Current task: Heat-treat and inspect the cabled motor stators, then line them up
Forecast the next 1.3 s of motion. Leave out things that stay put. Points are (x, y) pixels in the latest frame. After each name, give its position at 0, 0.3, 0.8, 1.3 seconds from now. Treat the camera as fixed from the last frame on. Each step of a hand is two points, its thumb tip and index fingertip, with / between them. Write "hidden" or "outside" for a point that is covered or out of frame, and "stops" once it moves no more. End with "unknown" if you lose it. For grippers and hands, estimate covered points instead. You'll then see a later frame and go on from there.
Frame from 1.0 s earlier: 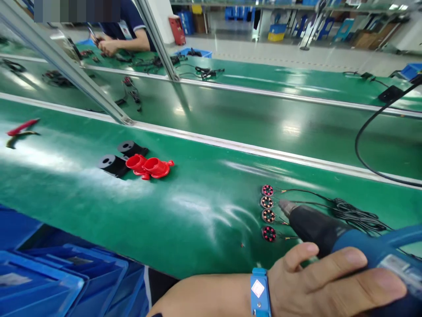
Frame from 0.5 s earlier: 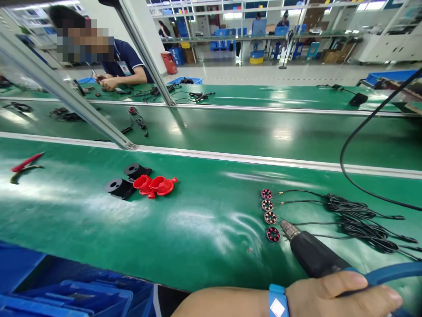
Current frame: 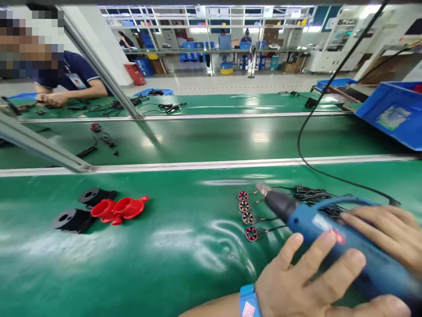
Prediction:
blue heat gun: (336, 242) (322, 164) stops
left hand: outside/(402, 308) outside (332, 298)/(338, 309) (286, 265)/(289, 258)

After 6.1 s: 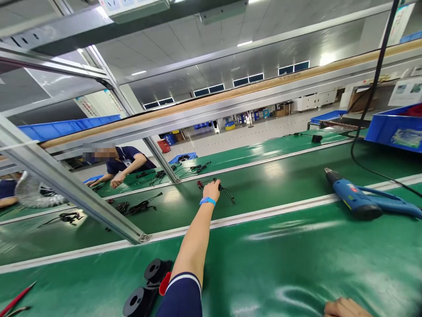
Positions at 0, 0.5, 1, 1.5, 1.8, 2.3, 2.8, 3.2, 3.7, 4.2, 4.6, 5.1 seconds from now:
copper-wound stator with black cable: hidden hidden hidden hidden hidden (266, 267) (267, 269) (268, 270) (271, 270) (270, 270) (270, 272) (274, 273)
left hand: (223, 189)/(220, 184) (254, 205)/(258, 200) (264, 204)/(265, 192) (259, 199)/(254, 195) (261, 219)/(257, 213) (267, 282)/(267, 267) (271, 278)/(267, 273) (272, 279)/(268, 274) (278, 279)/(274, 277) (277, 274)/(277, 276) (278, 283)/(267, 262) (275, 276)/(270, 261)

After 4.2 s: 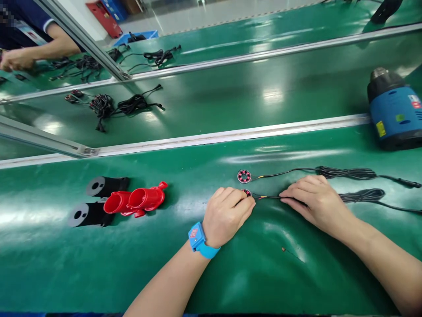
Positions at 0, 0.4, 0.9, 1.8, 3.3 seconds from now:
copper-wound stator with black cable: (246, 194) (245, 196) (250, 201) (251, 210) (251, 213)
red stator with black cable: (244, 176) (244, 176) (244, 176) (244, 177) (246, 192)
left hand: (253, 202)/(253, 203) (253, 207)/(243, 190) (251, 205)/(249, 194) (245, 190)/(246, 179) (253, 224)/(250, 216)
right hand: (285, 198)/(282, 197) (281, 205)/(277, 195) (265, 193)/(263, 204) (274, 188)/(261, 175) (277, 206)/(273, 194)

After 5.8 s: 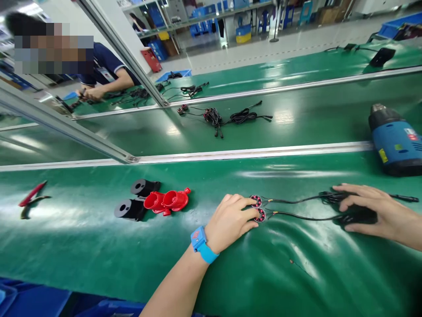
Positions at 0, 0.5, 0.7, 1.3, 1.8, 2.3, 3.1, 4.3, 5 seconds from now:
copper-wound stator with black cable: (260, 215) (267, 222) stops
red stator with black cable: (255, 202) (264, 207) stops
red stator with black cable: hidden hidden hidden hidden hidden (235, 113) (246, 109) (282, 134) (254, 185)
copper-wound stator with black cable: hidden hidden hidden hidden hidden (231, 111) (242, 110) (280, 132) (246, 176)
left hand: (259, 225)/(258, 218) (268, 220)/(262, 205) (256, 202)/(252, 196) (252, 199)/(252, 189) (256, 200)/(253, 189) (255, 199)/(253, 189) (255, 200)/(254, 189) (253, 199)/(253, 187) (246, 190)/(240, 177)
right hand: (346, 223)/(342, 208) (334, 187)/(329, 179) (267, 140)/(270, 136) (228, 117)/(232, 111) (244, 98)/(246, 89) (286, 114)/(286, 102) (283, 126)/(282, 122) (274, 141)/(275, 134) (253, 194)/(242, 178)

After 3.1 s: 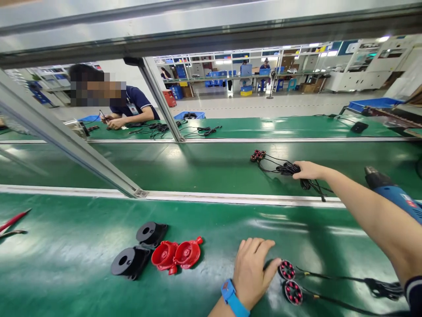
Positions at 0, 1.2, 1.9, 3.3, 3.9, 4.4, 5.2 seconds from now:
copper-wound stator with black cable: (293, 292) (293, 292) (293, 292) outside outside outside outside
red stator with black cable: (286, 269) (286, 269) (286, 269) outside outside stops
red stator with black cable: (258, 157) (291, 182) (271, 237) (285, 239) stops
copper-wound stator with black cable: (255, 157) (289, 180) (263, 226) (278, 227) stops
left hand: (277, 260)/(275, 245) (275, 258)/(275, 243) (268, 247)/(262, 230) outside outside outside outside
right hand: (293, 176)/(291, 172) (285, 189)/(285, 181) (274, 251)/(261, 230) outside outside outside outside

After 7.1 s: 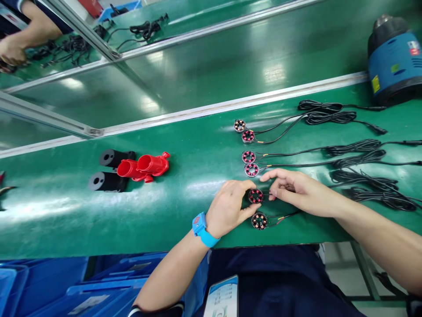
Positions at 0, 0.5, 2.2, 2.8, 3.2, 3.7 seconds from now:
red stator with black cable: (255, 196) (253, 195) (251, 182) stops
left hand: (259, 203)/(256, 188) (266, 203)/(264, 201) (248, 177)/(247, 172) (246, 147)/(246, 142) (243, 149)/(243, 142) (246, 146)/(244, 133)

